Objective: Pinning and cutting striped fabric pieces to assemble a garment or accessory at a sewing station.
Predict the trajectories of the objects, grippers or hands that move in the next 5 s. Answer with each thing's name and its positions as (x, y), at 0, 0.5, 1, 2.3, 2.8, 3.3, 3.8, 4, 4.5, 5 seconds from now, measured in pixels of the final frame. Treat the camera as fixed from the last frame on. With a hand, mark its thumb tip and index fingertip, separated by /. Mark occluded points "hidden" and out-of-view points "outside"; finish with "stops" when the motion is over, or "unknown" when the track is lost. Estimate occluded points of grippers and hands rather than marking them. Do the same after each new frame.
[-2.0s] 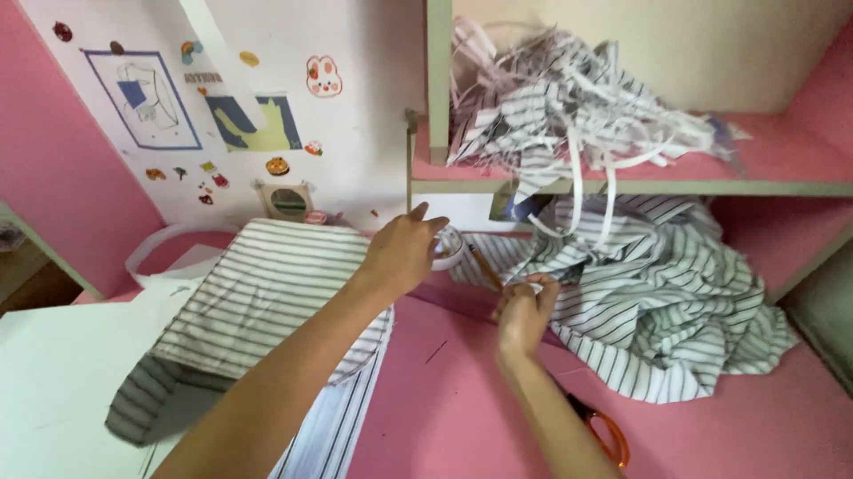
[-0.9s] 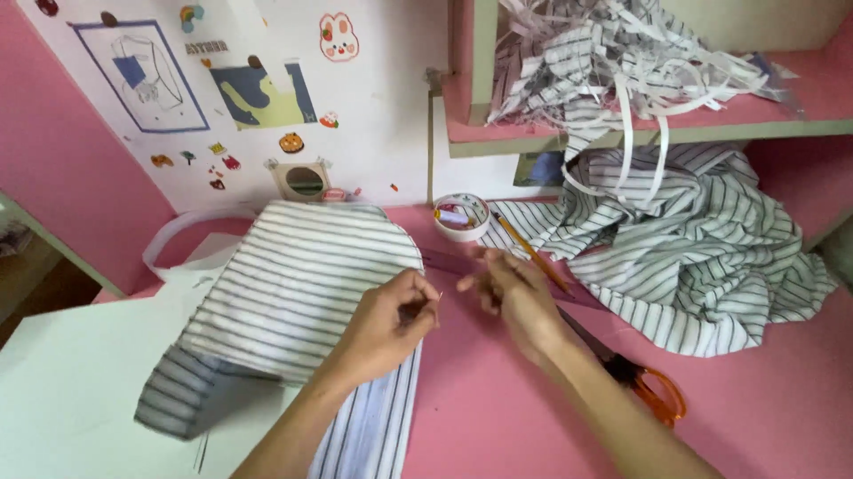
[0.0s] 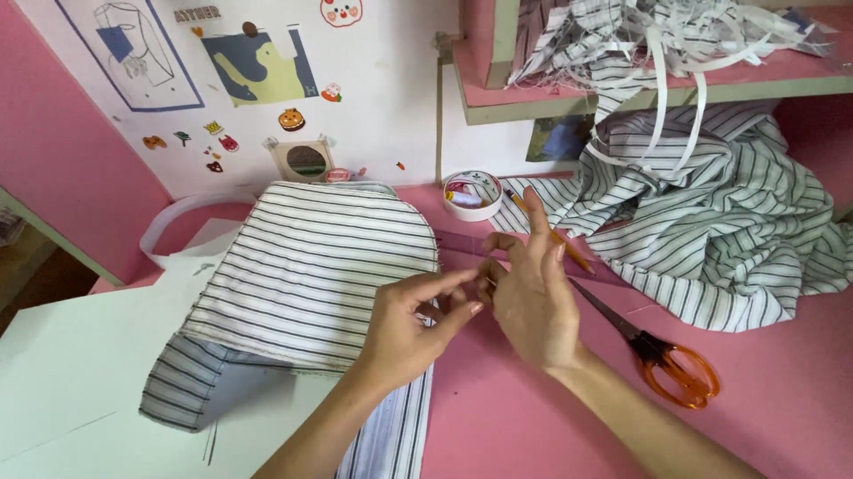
sewing needle: (485, 279) (487, 313) (447, 276) (462, 278) stops
thin pale thread: (476, 247) (462, 253) (450, 259) (466, 259) stops
left hand: (475, 309)/(474, 271) (476, 318)/(487, 307) (448, 285)/(449, 277) (458, 287)/(456, 271) (455, 285)/(457, 273) (454, 285)/(456, 273) stops
right hand: (565, 244)/(530, 188) (523, 259)/(486, 207) (454, 298)/(440, 271) (470, 279)/(463, 274) (469, 277)/(461, 270) stops

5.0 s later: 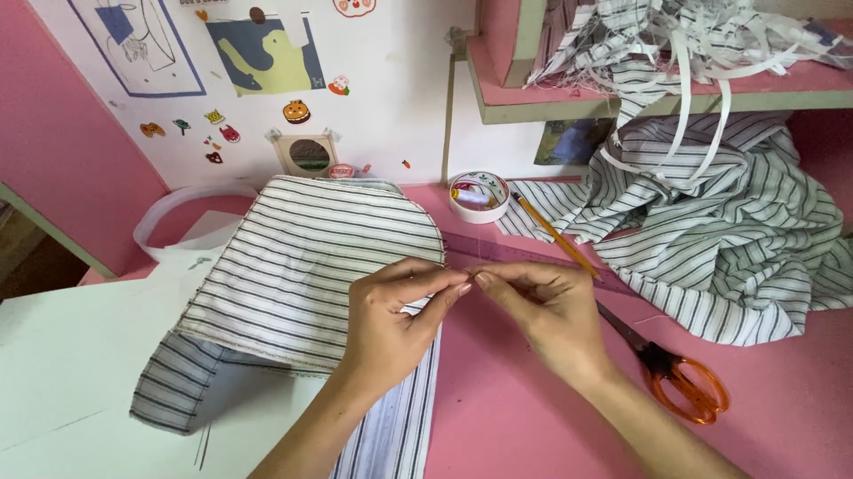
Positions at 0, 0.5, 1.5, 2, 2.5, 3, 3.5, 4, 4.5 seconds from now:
orange-handled scissors: (658, 361) (658, 361) (658, 361) (658, 361) (658, 361) (658, 361) (659, 363) (662, 393) (591, 406)
sewing needle: (471, 278) (468, 278) (473, 278) (471, 331) (470, 379) stops
thin pale thread: (478, 255) (476, 255) (476, 267) (476, 268) (479, 289) (476, 296) (487, 286) (486, 283) (481, 297)
left hand: (462, 281)/(471, 276) (459, 282)/(467, 278) (450, 286)/(466, 287) (449, 297)/(464, 294) (463, 314)/(472, 311) (463, 298)/(476, 287) (475, 294)/(486, 285) (471, 293)/(482, 282) (474, 312)/(488, 297)
right hand: (479, 279)/(474, 267) (473, 281)/(469, 267) (482, 285)/(473, 272) (517, 248)/(515, 251) (496, 265)/(482, 236) (506, 263)/(490, 230) (690, 428)/(674, 378) (688, 470)/(672, 401) outside/(586, 390)

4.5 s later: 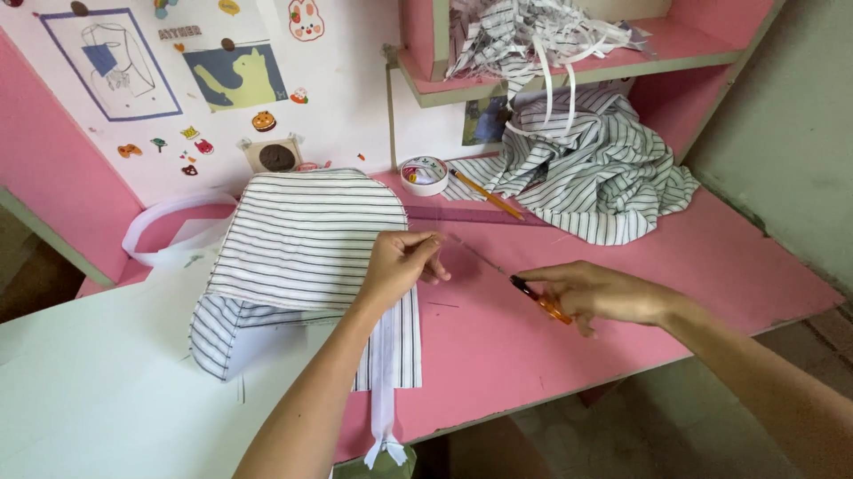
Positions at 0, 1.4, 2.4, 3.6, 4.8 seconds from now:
orange-handled scissors: (525, 287) (562, 275) stops
thin pale thread: (441, 233) (442, 173) (531, 138) (428, 256) (446, 242)
left hand: (438, 243)/(446, 234) (433, 182)/(437, 171) (505, 56)/(471, 61) (419, 276)/(423, 272) (443, 291)/(444, 292)
right hand: (568, 311)/(521, 280) (557, 239)/(549, 217) (559, 215)/(553, 211) (449, 256)/(431, 254) (450, 244)/(443, 242)

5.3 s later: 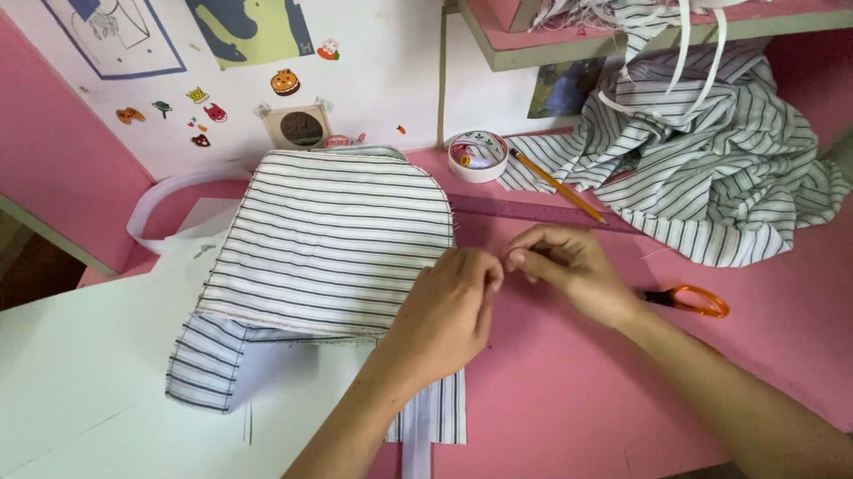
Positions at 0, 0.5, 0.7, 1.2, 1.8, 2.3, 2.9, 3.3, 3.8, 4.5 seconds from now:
sewing needle: hidden hidden hidden (505, 280) (512, 264) (517, 261) (518, 263) stops
thin pale thread: (508, 257) (506, 265) (502, 268) (501, 269) (513, 262) (517, 263) (517, 267) stops
left hand: (489, 294)/(492, 286) (500, 292)/(498, 288) (502, 295)/(495, 292) (507, 287)/(504, 284) (509, 273)/(509, 261) (511, 276)/(513, 257) (513, 278)/(519, 262) (513, 277)/(522, 270) (512, 280)/(521, 268) (513, 279)/(522, 276)
right hand: (512, 256)/(504, 258) (511, 263)/(501, 266) (505, 264)/(496, 274) (509, 266)/(501, 276) (513, 269)/(512, 277) (525, 269)/(514, 269) (525, 275)/(519, 267) stops

